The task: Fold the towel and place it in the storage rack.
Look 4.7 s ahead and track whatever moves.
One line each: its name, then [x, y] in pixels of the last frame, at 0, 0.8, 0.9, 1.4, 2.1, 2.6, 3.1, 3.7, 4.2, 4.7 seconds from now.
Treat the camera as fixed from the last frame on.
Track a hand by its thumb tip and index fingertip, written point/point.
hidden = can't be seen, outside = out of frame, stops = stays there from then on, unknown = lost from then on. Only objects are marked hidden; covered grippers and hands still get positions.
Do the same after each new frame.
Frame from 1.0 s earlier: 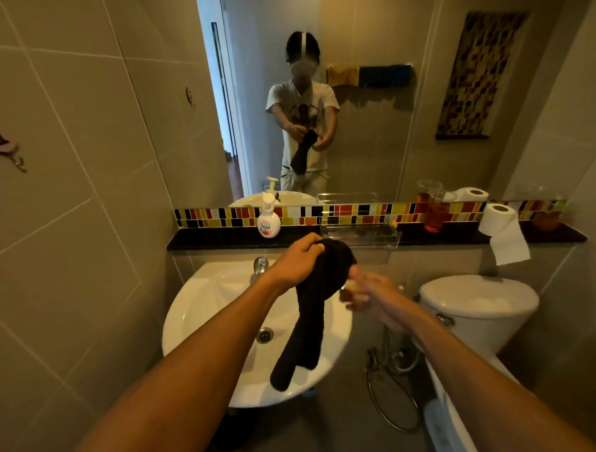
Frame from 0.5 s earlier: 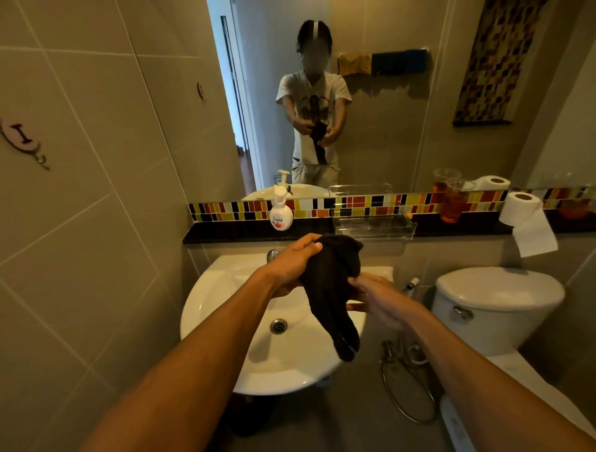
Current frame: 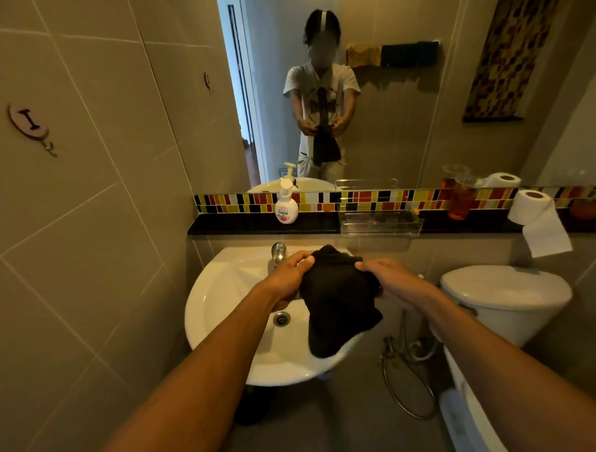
black towel: [338, 296] [366, 300] [367, 297] [353, 333] [344, 338] [364, 322] [374, 268] [376, 199] [365, 189] [364, 207]
left hand: [312, 258]/[321, 255] [339, 299]/[333, 293] [348, 306]/[338, 292] [337, 295]/[339, 287] [332, 324]/[336, 305] [348, 294]/[343, 296] [358, 246]/[355, 247] [356, 180]/[356, 181] [349, 176]/[350, 177] [351, 202]/[344, 210]
right hand: [355, 264]/[351, 273] [365, 244]/[365, 259] [369, 250]/[369, 263] [375, 309]/[393, 283] [370, 329]/[364, 309] [388, 304]/[384, 307] [400, 251]/[399, 254] [393, 181]/[394, 186] [381, 177]/[378, 178] [382, 210]/[378, 211]

